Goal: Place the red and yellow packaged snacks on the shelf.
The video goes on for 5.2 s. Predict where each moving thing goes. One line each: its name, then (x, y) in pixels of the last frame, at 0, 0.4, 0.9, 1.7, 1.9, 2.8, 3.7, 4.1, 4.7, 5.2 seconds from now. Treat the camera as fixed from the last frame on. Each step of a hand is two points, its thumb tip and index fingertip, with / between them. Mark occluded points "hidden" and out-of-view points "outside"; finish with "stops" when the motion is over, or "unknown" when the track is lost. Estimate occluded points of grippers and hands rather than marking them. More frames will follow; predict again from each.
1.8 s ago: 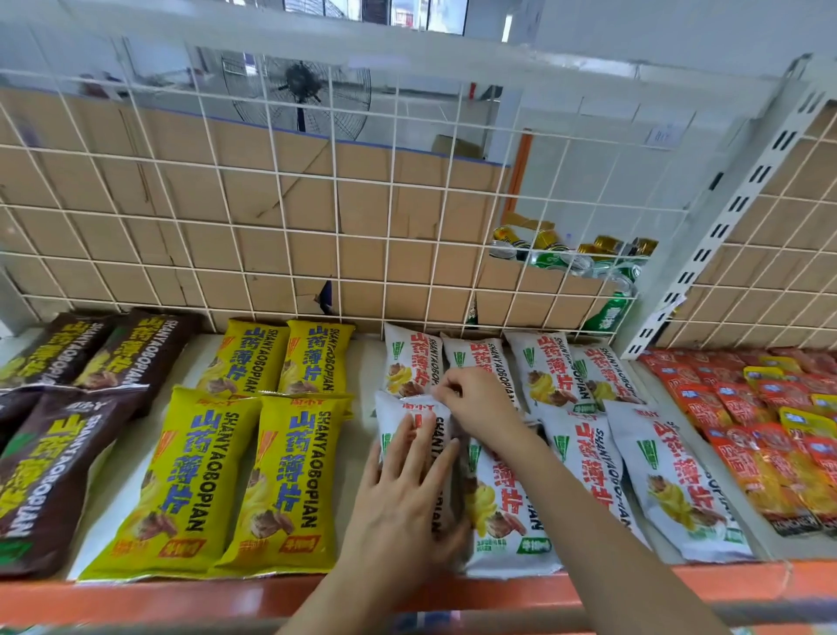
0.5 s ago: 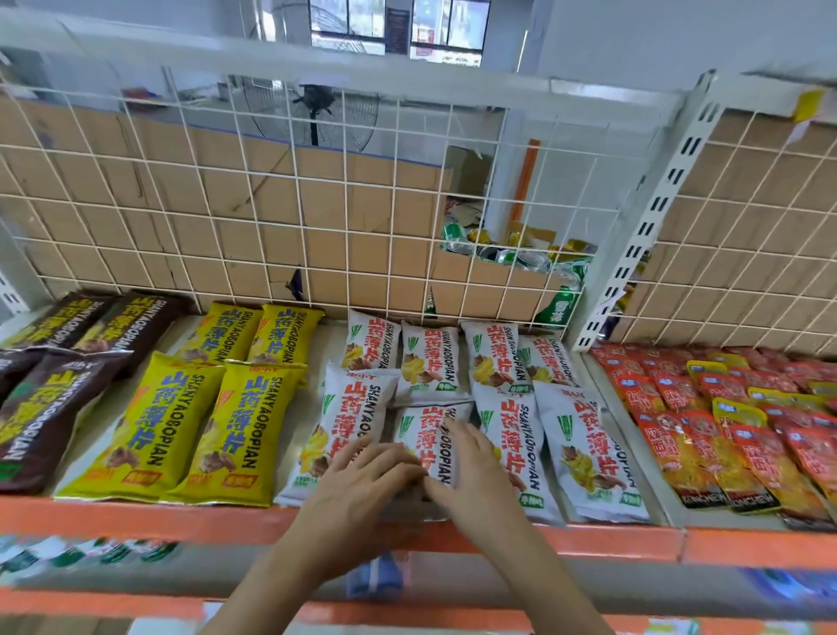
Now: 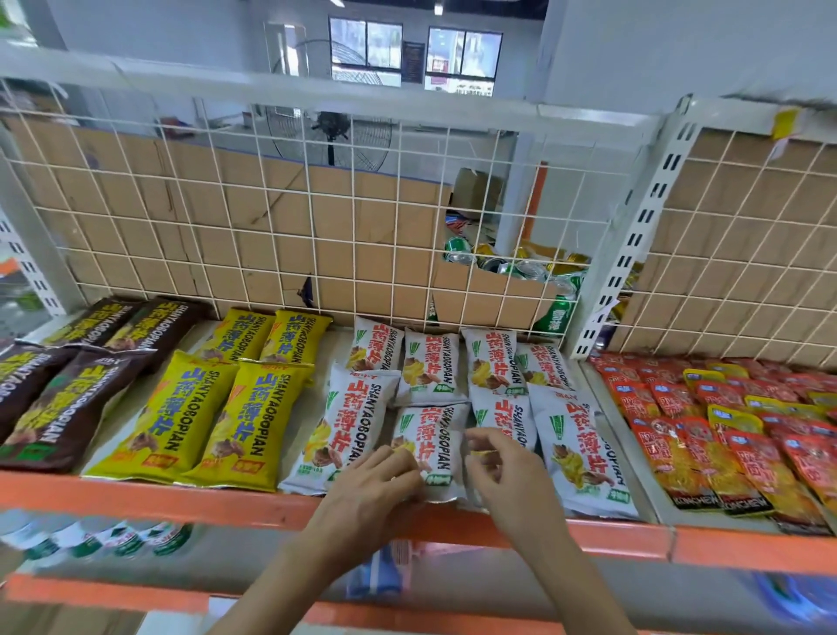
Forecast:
white yam chip bag: (343, 429) (343, 429) (343, 429) (355, 427) (357, 427) (354, 438) (356, 430) stops
white yam chip bag: (429, 448) (445, 441) (445, 448) (424, 428) (421, 429) (422, 430) (413, 426) (415, 427) (420, 426) (419, 439)
left hand: (428, 497)/(421, 494) (451, 460)/(444, 466) (421, 458)/(426, 445) (382, 435)/(350, 380) (382, 437)/(353, 377) (406, 391)/(420, 365) (362, 421)/(331, 377) (356, 408)/(337, 368) (341, 403)/(334, 371) (373, 467)/(336, 390)
right hand: (464, 453)/(455, 431) (461, 421)/(454, 437) (457, 456)/(468, 400) (408, 432)/(454, 382) (398, 453)/(453, 389) (383, 459)/(444, 397) (380, 464)/(447, 399) (388, 473)/(437, 395) (400, 430)/(428, 379) (352, 366)/(368, 372)

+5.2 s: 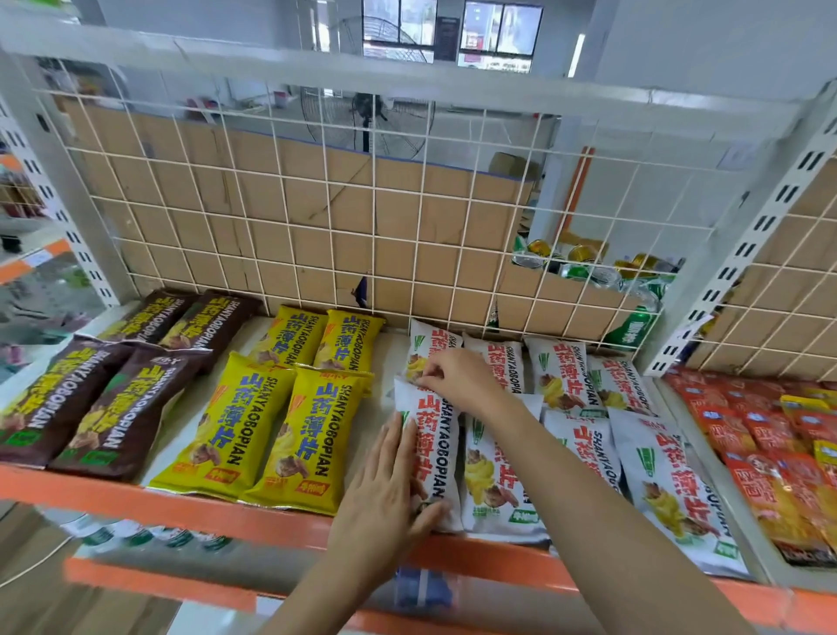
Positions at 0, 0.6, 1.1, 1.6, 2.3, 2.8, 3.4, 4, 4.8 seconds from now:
left hand: (449, 500)/(405, 409) (451, 508)/(391, 411) (519, 482)/(507, 429) (547, 533)/(525, 470) (593, 372)/(581, 333) (608, 401)/(581, 343) (605, 412)/(585, 344) (598, 394)/(591, 356) (658, 563)/(612, 478)
right hand: (414, 377)/(429, 383) (424, 368)/(437, 379) (574, 386)/(568, 381) (630, 439)/(624, 410) (598, 383)/(588, 352) (596, 401)/(601, 350) (585, 388)/(597, 348) (614, 393)/(599, 388) (582, 409)/(591, 415)

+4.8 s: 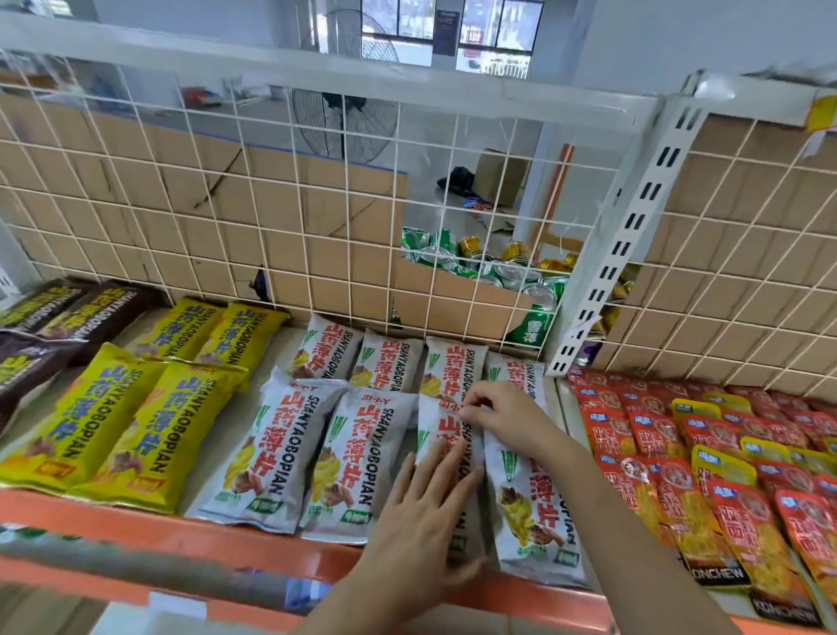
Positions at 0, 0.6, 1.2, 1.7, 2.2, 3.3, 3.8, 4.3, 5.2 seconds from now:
white yam chip bag: (530, 504) (530, 504) (530, 504) (531, 486) (523, 483) (525, 480) (525, 483) (530, 483) (527, 494)
left hand: (491, 568)/(473, 480) (487, 546)/(472, 466) (485, 556)/(473, 455) (566, 540)/(554, 475) (578, 557)/(547, 467) (577, 571)/(591, 539) (596, 607)/(580, 556) (584, 560)/(556, 470) (476, 373)/(470, 341)
right hand: (454, 409)/(462, 416) (445, 400)/(468, 415) (479, 380)/(480, 388) (525, 411)/(543, 429) (526, 405)/(534, 422) (548, 416)/(560, 438) (547, 414)/(552, 429) (538, 416)/(555, 435) (539, 404)/(542, 417)

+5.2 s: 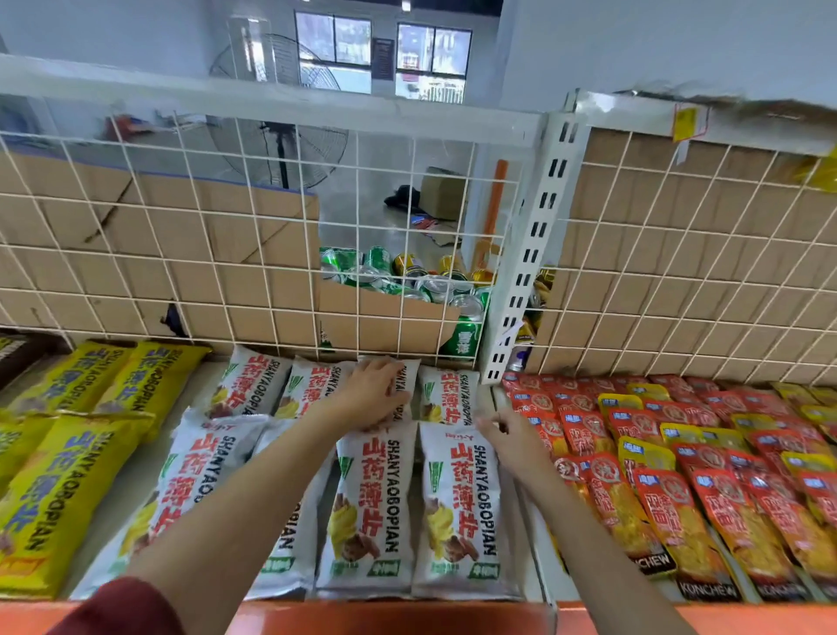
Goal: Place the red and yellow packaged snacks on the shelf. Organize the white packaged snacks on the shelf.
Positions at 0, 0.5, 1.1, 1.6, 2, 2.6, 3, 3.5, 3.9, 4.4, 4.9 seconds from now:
left hand: (409, 390)/(403, 358) (421, 392)/(414, 354) (424, 385)/(412, 359) (409, 409)/(411, 377) (413, 440)/(417, 405) (389, 423)/(390, 391) (403, 447)/(398, 410) (503, 496)/(469, 468) (558, 484)/(525, 458) (595, 449)/(569, 431) (656, 466)/(635, 419)
right hand: (472, 415)/(477, 427) (472, 412)/(477, 420) (471, 409)/(480, 431) (477, 412)/(483, 407) (475, 413)/(476, 415) (547, 449)/(557, 417) (637, 489)/(634, 445) (717, 513)/(695, 467) (785, 515)/(733, 481) (774, 464)/(733, 432) (688, 427)/(669, 403)

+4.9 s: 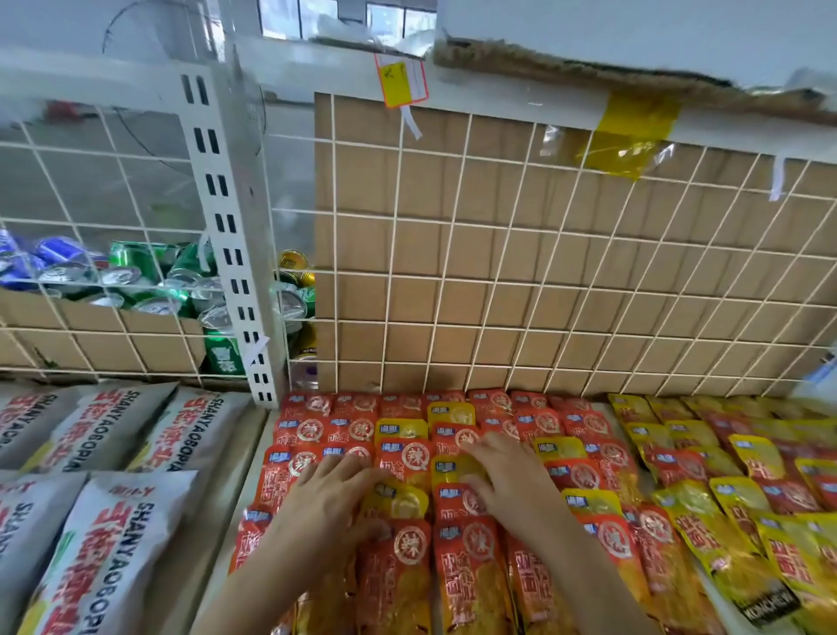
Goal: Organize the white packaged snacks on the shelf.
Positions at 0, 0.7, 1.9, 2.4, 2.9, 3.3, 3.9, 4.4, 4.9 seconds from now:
yellow Konchew snack packet: (396, 503) (401, 479) (355, 546) outside outside (766, 588) (743, 579) (779, 592) (754, 563)
yellow Konchew snack packet: (455, 471) (463, 460) outside outside outside outside outside outside outside
left hand: (397, 513)/(399, 451) (375, 454)/(377, 460) (362, 461)/(366, 447) (663, 582)/(673, 593) (777, 594)/(797, 607) (712, 501)/(740, 510) (687, 510)/(706, 501) (715, 519)/(737, 500) (714, 472)/(700, 446)
right hand: (458, 460)/(455, 427) (476, 424)/(475, 424) outside outside outside outside outside outside/(815, 490) (803, 481)/(779, 463)

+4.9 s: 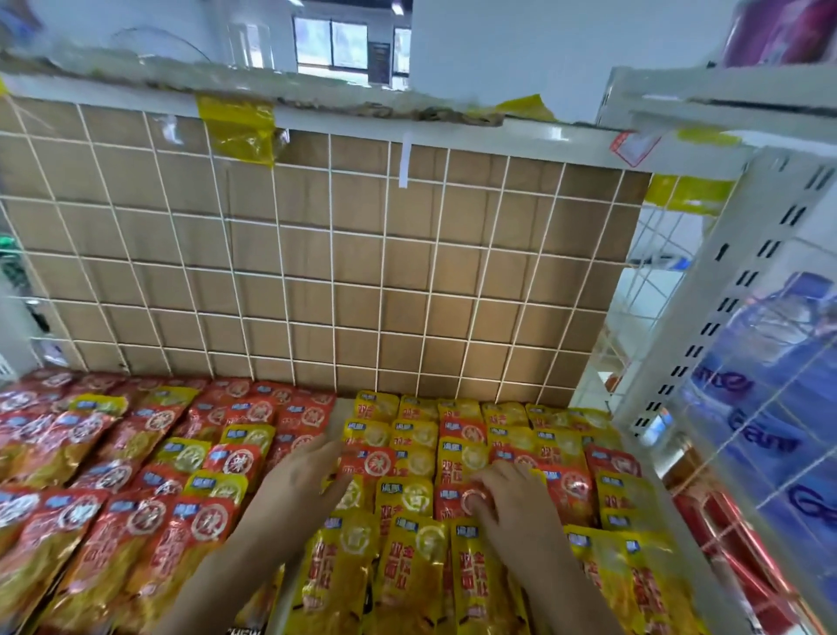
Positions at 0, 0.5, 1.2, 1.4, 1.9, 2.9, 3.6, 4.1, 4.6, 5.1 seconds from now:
red Konchew snack packet: (368, 463) (367, 463) (367, 448) (365, 433) (359, 409) outside outside outside outside outside
red Konchew snack packet: (462, 503) (458, 501) (465, 468) (473, 456) (509, 449) (444, 589) (191, 552) (7, 546) outside outside
left hand: (354, 465)/(361, 440) (375, 460)/(369, 427) (372, 424)/(370, 423) (369, 391)/(370, 391) (352, 350)/(356, 356) outside/(5, 607) outside outside outside outside
right hand: (463, 485)/(460, 466) (451, 495)/(458, 461) (478, 427)/(484, 423) (486, 413)/(492, 407) (535, 407)/(528, 406) (432, 498)/(422, 508) (212, 467)/(192, 468) (39, 467)/(17, 467) outside/(5, 471) (121, 430)/(136, 408)

